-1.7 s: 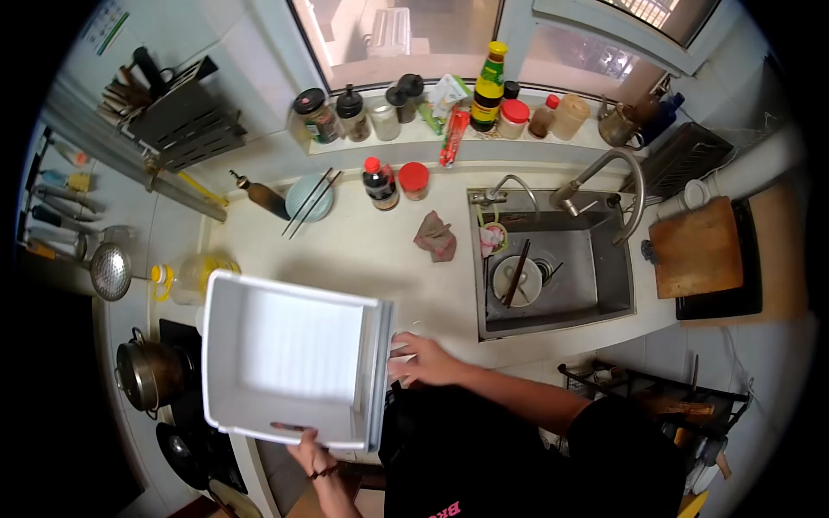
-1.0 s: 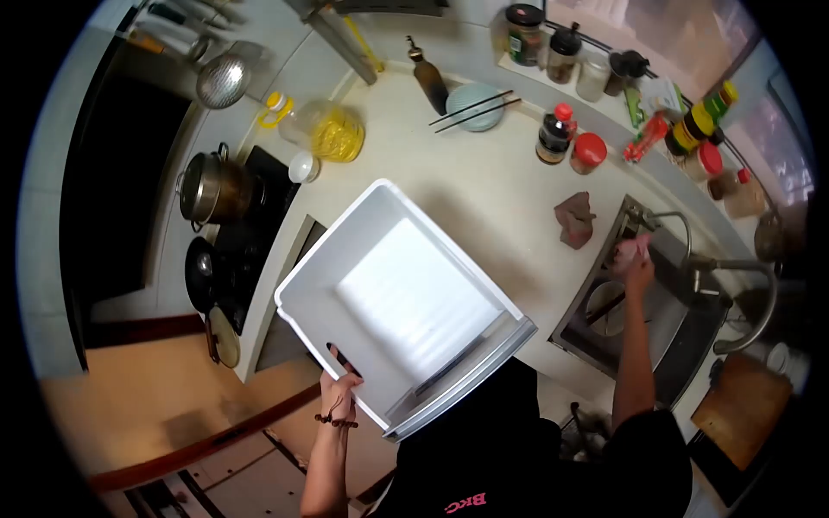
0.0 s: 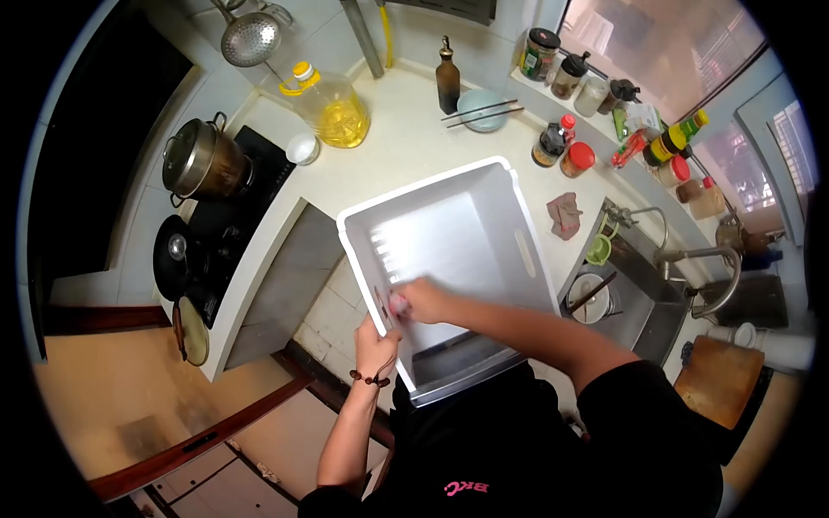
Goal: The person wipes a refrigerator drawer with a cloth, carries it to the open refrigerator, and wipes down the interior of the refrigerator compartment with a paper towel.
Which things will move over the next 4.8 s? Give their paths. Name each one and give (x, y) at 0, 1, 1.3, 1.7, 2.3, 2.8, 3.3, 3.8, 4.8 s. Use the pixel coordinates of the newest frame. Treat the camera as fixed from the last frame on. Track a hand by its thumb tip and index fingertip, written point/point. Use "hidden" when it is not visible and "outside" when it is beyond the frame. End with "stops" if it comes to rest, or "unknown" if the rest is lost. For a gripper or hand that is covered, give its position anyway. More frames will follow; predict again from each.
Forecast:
large white fridge drawer with side handle slots: (443, 277) (434, 298) (427, 294) (419, 284) (427, 279) (429, 273) (435, 272) (438, 265) (393, 274)
pink and white cloth: (399, 304) (458, 264) (458, 322) (366, 241) (389, 281) (450, 268) (454, 269) (459, 229) (605, 228)
left hand: (394, 332)/(380, 291) (375, 334)/(374, 304) (370, 329)/(369, 296) (361, 332)/(361, 308) (358, 335)/(350, 299) (358, 329)/(358, 313) (369, 331)/(356, 285) (374, 323)/(361, 281) (356, 338)/(349, 320)
right hand: (417, 310)/(402, 306) (467, 291)/(469, 281) (444, 342)/(449, 338) (371, 247)/(371, 242) (403, 274)/(402, 268) (449, 294)/(452, 288) (472, 294)/(472, 286) (455, 247)/(453, 238) (596, 250)/(597, 235)

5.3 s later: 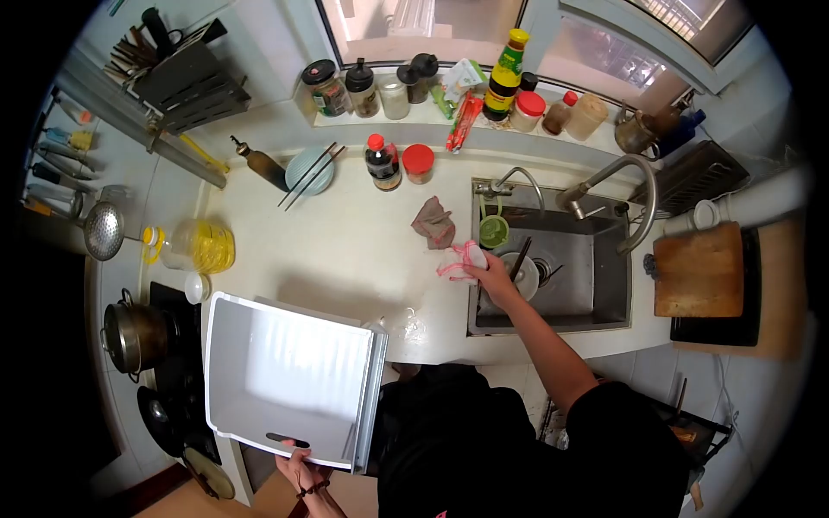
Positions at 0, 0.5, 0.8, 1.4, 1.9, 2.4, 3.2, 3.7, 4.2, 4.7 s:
large white fridge drawer with side handle slots: (294, 381) (304, 396) (291, 418) outside outside outside outside outside (138, 487) (103, 441)
pink and white cloth: (461, 260) (496, 226) (477, 254) hidden hidden hidden hidden hidden hidden hidden
left hand: (305, 449)/(288, 438) (319, 469)/(300, 458) (325, 481)/(309, 476) outside outside outside outside outside (142, 497)/(146, 497) (108, 453)/(110, 451)
right hand: (466, 263)/(465, 254) (489, 229)/(491, 222) (431, 271)/(428, 268) (274, 509)/(248, 484) outside outside outside outside (132, 478)/(135, 478) (96, 431)/(98, 431)

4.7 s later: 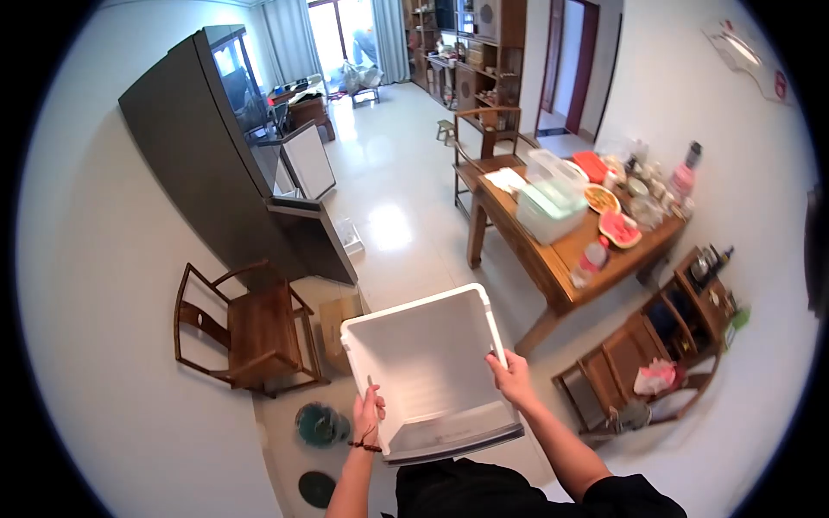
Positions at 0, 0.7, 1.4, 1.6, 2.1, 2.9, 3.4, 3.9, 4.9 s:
large white fridge drawer with side handle slots: (431, 373) (407, 178) (362, 125) (352, 126) (327, 143) (309, 180) (304, 185) (309, 185) (321, 196)
left hand: (368, 384)/(378, 385) (373, 179)/(376, 183) (355, 134)/(350, 143) (350, 137)/(349, 146) (338, 142)/(337, 147) (327, 179)/(325, 182) (316, 183)/(314, 186) (323, 179)/(324, 183) (325, 194)/(331, 196)
right hand: (488, 355)/(488, 359) (431, 148)/(433, 153) (368, 99)/(369, 102) (355, 100)/(356, 102) (323, 123)/(327, 124) (302, 158)/(303, 161) (301, 167)/(301, 171) (305, 168)/(304, 171) (310, 184)/(311, 186)

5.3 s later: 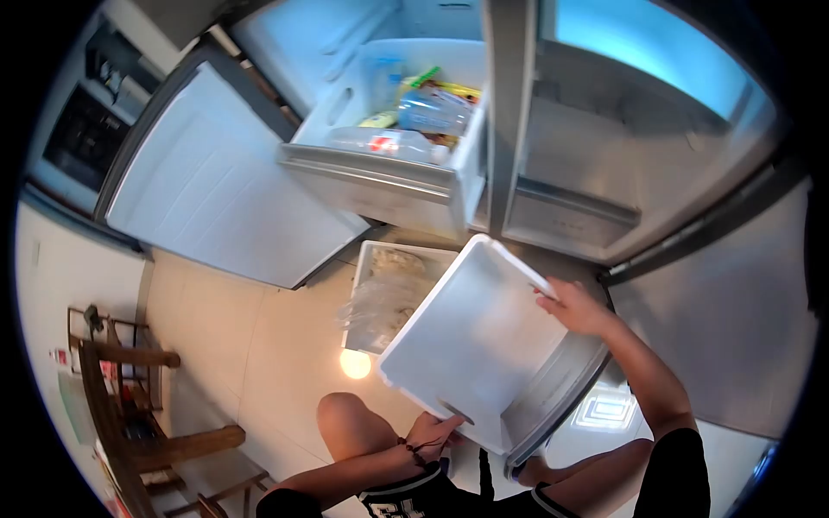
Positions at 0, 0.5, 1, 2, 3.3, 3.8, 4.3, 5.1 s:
large white fridge drawer with side handle slots: (492, 350) (405, 342) (375, 311) (378, 303) stops
white paper towel: hidden hidden hidden hidden hidden hidden (623, 425) (646, 178)
left hand: (462, 415)/(465, 413) (390, 410)/(407, 417) (363, 360)/(379, 368) outside (105, 470)/(102, 464) unknown
right hand: (539, 293)/(545, 293) (423, 270)/(422, 261) (374, 243)/(368, 233) outside outside unknown

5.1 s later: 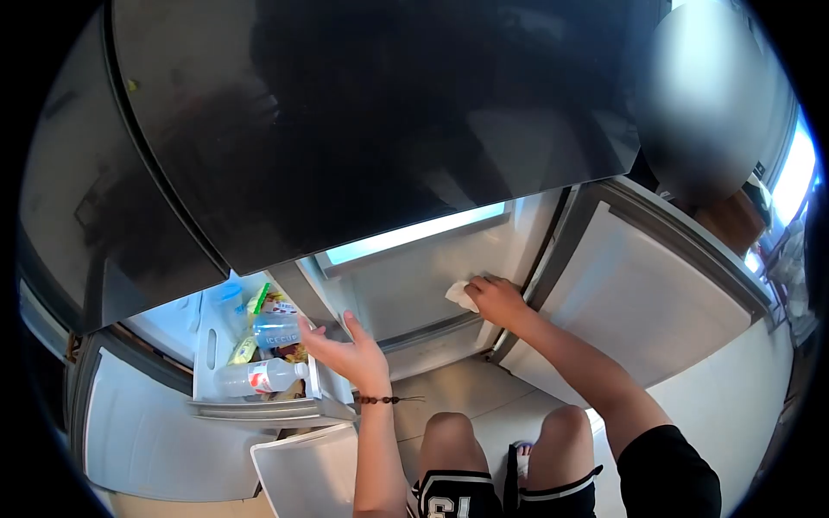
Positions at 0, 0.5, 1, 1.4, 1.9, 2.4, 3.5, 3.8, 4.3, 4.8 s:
white paper towel: (461, 294) (469, 295) (435, 285) (426, 282) (394, 256) (355, 259) (362, 312) (369, 329) (361, 312) (393, 302)
left hand: (347, 315)/(302, 315) (334, 279)/(292, 285) (338, 285)/(301, 290) (331, 284)/(298, 290) (330, 284)/(299, 290) (332, 286)/(304, 290) (332, 287)/(300, 292) stops
right hand: (479, 294)/(475, 289) (476, 296)/(474, 291) (444, 273)/(442, 269) (434, 272)/(431, 267) (396, 260)/(397, 250) (365, 255)/(360, 246) (368, 314)/(363, 313) (375, 333)/(370, 333) (364, 298)/(362, 298) (379, 298)/(373, 298)

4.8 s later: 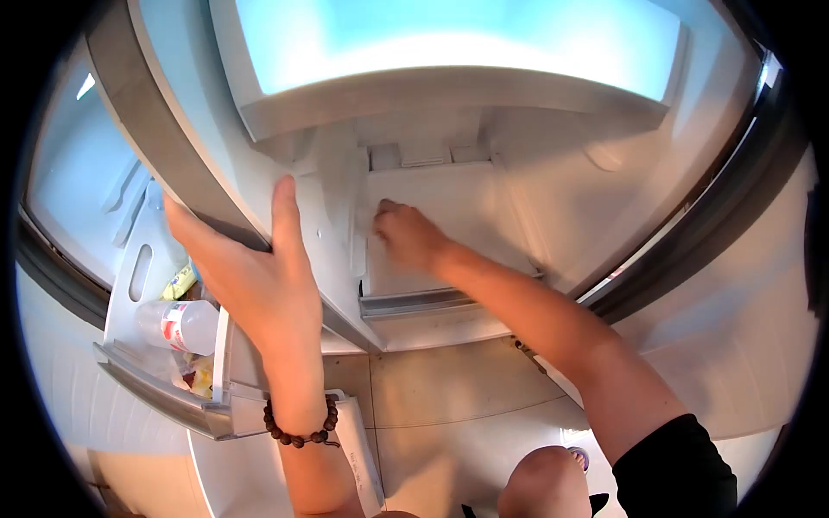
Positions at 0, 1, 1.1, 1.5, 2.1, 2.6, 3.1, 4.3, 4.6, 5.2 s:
white paper towel: (413, 242) (525, 228) (527, 228) (506, 180) (521, 236) hidden hidden hidden (450, 469) hidden
small white fridge drawer with gray front: (443, 237) (443, 237) (443, 237) (443, 237) (443, 237) (455, 298) (459, 328) (444, 473) stops
left hand: (278, 177)/(189, 169) (503, 253)/(508, 229) (512, 254)/(518, 230) (483, 233)/(486, 223) (486, 242)/(484, 235) (480, 379)/(463, 364) (492, 413)/(469, 397) outside outside outside
right hand: (392, 233)/(383, 231) (519, 273)/(519, 260) (518, 275)/(518, 257) (497, 213)/(502, 200) (521, 270)/(517, 260) (515, 372)/(504, 355) (526, 394)/(521, 377) outside/(491, 516) (456, 474)/(446, 461) (462, 483)/(460, 484)

